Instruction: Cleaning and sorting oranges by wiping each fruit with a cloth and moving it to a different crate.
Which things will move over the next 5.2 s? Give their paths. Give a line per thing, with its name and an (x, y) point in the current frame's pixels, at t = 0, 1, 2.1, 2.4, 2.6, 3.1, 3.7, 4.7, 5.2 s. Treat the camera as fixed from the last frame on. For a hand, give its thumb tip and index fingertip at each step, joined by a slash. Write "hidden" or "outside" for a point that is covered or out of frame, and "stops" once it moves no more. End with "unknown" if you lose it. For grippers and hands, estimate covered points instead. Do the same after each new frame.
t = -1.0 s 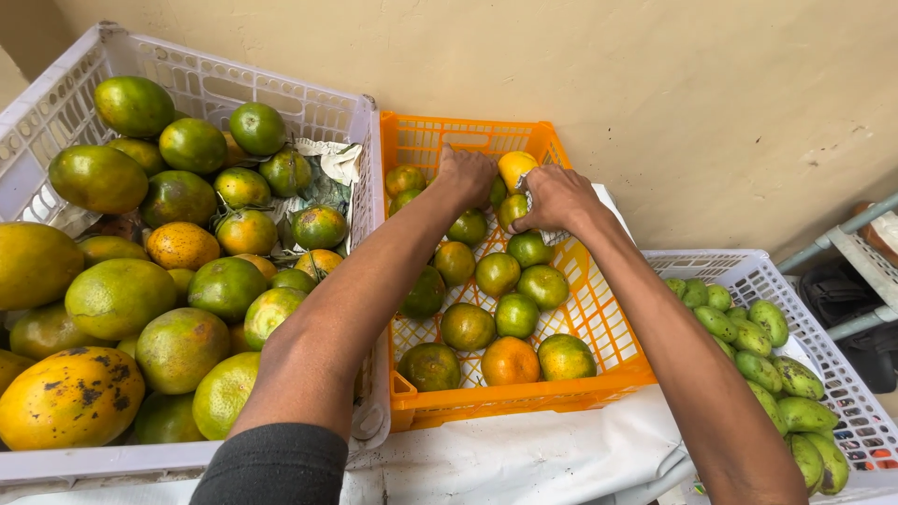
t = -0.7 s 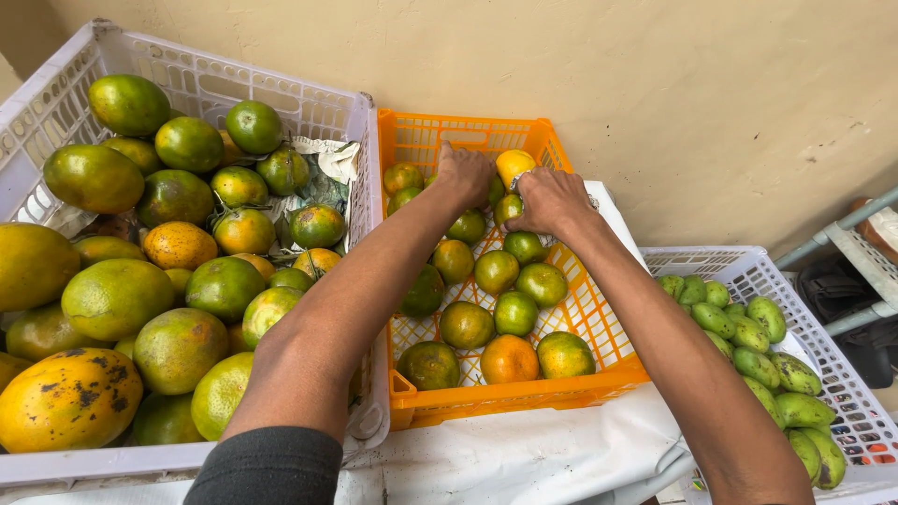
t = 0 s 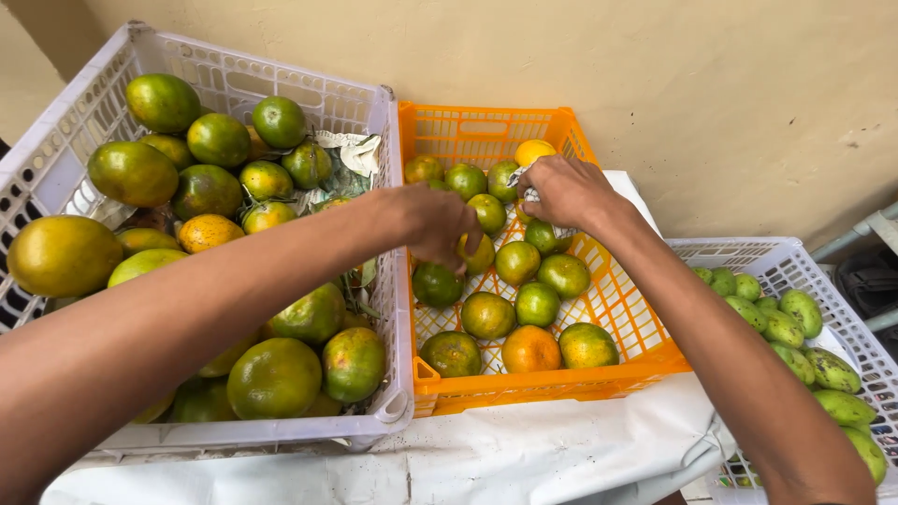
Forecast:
checkered cloth: (523, 184) (549, 241) (477, 193) (485, 183) (488, 183) (500, 214) (542, 268) (661, 466) outside
green orange with a yellow patch: (340, 219) (340, 219) (352, 213) (350, 191) (353, 148) (415, 137) (351, 238) outside outside
left hand: (465, 265)/(469, 250) (330, 116)/(341, 101) (378, 225)/(327, 204) (357, 229)/(329, 167) (342, 181)/(348, 116) (439, 183)/(430, 142) (284, 236)/(425, 231) outside outside
right hand: (529, 204)/(529, 189) (558, 272)/(573, 265) (506, 186)/(499, 186) (518, 183)/(514, 184) (521, 177)/(517, 180) (527, 213)/(538, 199) (562, 249)/(586, 263) outside/(712, 479) outside

